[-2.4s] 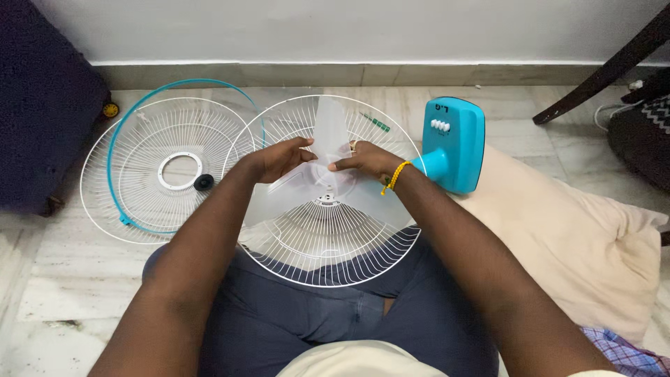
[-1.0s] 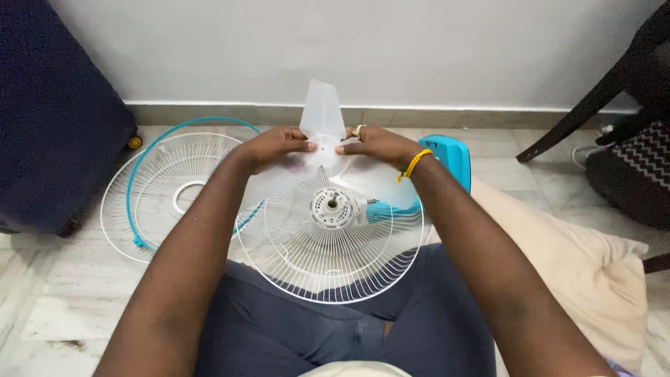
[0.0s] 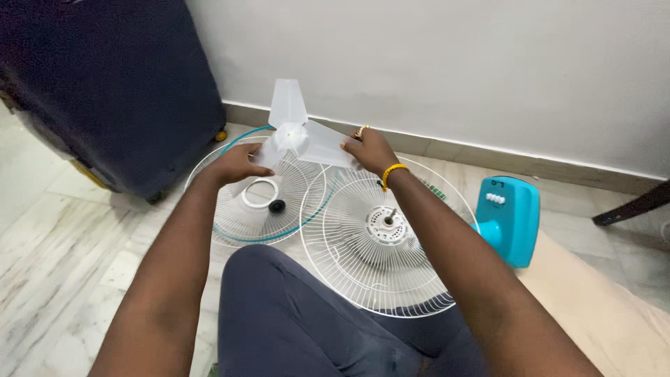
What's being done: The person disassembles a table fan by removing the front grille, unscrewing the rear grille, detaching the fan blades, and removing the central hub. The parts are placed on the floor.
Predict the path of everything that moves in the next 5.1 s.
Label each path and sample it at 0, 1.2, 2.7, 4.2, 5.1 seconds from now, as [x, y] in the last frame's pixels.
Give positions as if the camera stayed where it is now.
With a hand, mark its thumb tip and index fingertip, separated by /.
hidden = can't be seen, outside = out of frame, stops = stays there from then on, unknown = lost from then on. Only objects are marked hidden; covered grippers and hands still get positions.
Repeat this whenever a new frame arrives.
translucent three-blade fan propeller: [291, 138] [246, 162] [263, 176] stops
left hand: [275, 177]/[261, 148] [238, 195]/[225, 184] [378, 164]/[382, 158] [380, 247]/[385, 191] [389, 244]/[386, 189]
right hand: [345, 146]/[352, 146] [289, 172]/[298, 158] [393, 162]/[392, 159] [380, 223]/[391, 207] [394, 230]/[387, 206]

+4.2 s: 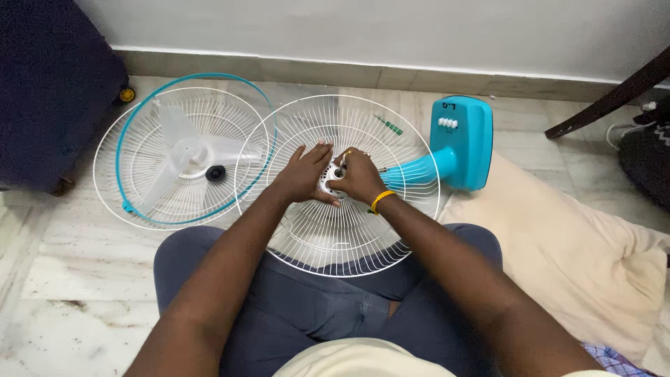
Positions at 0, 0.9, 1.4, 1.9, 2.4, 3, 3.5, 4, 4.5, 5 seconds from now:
right hand: [329, 186]/[339, 167] [344, 191]/[334, 167] [335, 191]/[331, 163] [336, 188]/[338, 167] [338, 187]/[336, 161] [352, 188]/[332, 161] [355, 187]/[331, 171] [356, 190]/[331, 175] [356, 192]/[328, 186] [342, 193]/[347, 167]

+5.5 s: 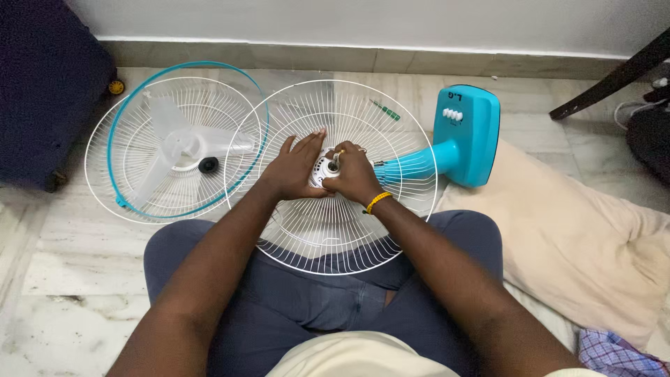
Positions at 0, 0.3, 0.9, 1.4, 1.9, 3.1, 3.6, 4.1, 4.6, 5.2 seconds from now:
right hand: [326, 186]/[329, 160] [330, 184]/[325, 163] [342, 182]/[333, 161] [340, 184]/[324, 164] [335, 180]/[325, 153] [331, 181]/[327, 161] [341, 185]/[324, 170] [332, 187]/[329, 156] [345, 183]/[326, 170] [337, 184]/[326, 147]

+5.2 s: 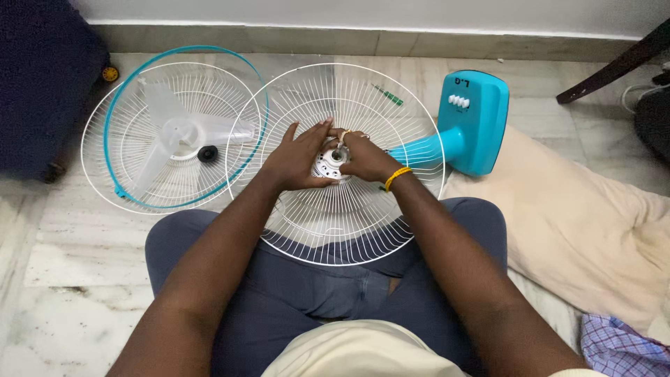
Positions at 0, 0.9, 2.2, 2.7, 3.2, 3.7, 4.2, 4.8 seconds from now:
right hand: [339, 174]/[327, 136] [334, 173]/[327, 154] [327, 170]/[335, 149] [330, 164]/[343, 144] [338, 172]/[330, 146] [339, 164]/[327, 150] [334, 169]/[331, 140] [332, 172]/[340, 136]

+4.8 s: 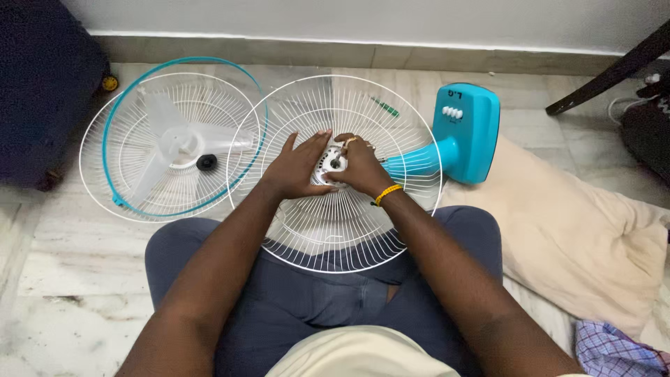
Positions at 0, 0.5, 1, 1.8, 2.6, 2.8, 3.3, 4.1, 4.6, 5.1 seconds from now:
left hand: [335, 195]/[326, 135] [336, 195]/[326, 134] [335, 192]/[329, 144] [320, 180]/[321, 158] [323, 174]/[322, 158] [324, 173]/[322, 146] [326, 172]/[325, 145] [329, 171]/[325, 144] [329, 170]/[323, 153] [328, 166]/[322, 146]
right hand: [330, 180]/[338, 144] [334, 181]/[333, 137] [337, 180]/[335, 147] [348, 164]/[350, 135] [351, 165]/[355, 141] [343, 175]/[343, 154] [345, 173]/[353, 135] [353, 159]/[350, 137] [346, 167]/[348, 141] [344, 170]/[349, 134]

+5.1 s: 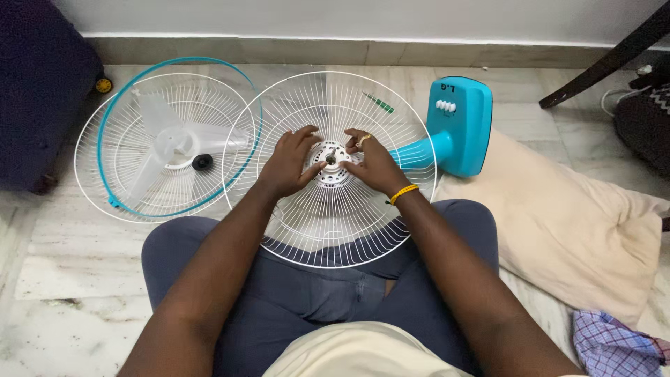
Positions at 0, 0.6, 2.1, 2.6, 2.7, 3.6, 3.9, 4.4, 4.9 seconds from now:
white plastic lock nut: [331, 159] [330, 159] [330, 159] [338, 159] [339, 153] [295, 112] [216, 109] [162, 154] [183, 184]
left hand: [325, 163]/[319, 143] [323, 163]/[321, 143] [311, 159]/[320, 132] [318, 157]/[322, 148] [323, 158]/[324, 149] [282, 110]/[285, 108] [201, 107]/[202, 94] [155, 154]/[155, 146] [176, 177]/[172, 176]
right hand: [341, 167]/[345, 131] [341, 162]/[345, 130] [327, 177]/[328, 139] [333, 174]/[340, 136] [335, 166]/[345, 129] [294, 133]/[292, 96] [222, 126]/[214, 95] [180, 164]/[178, 152] [201, 190]/[195, 182]

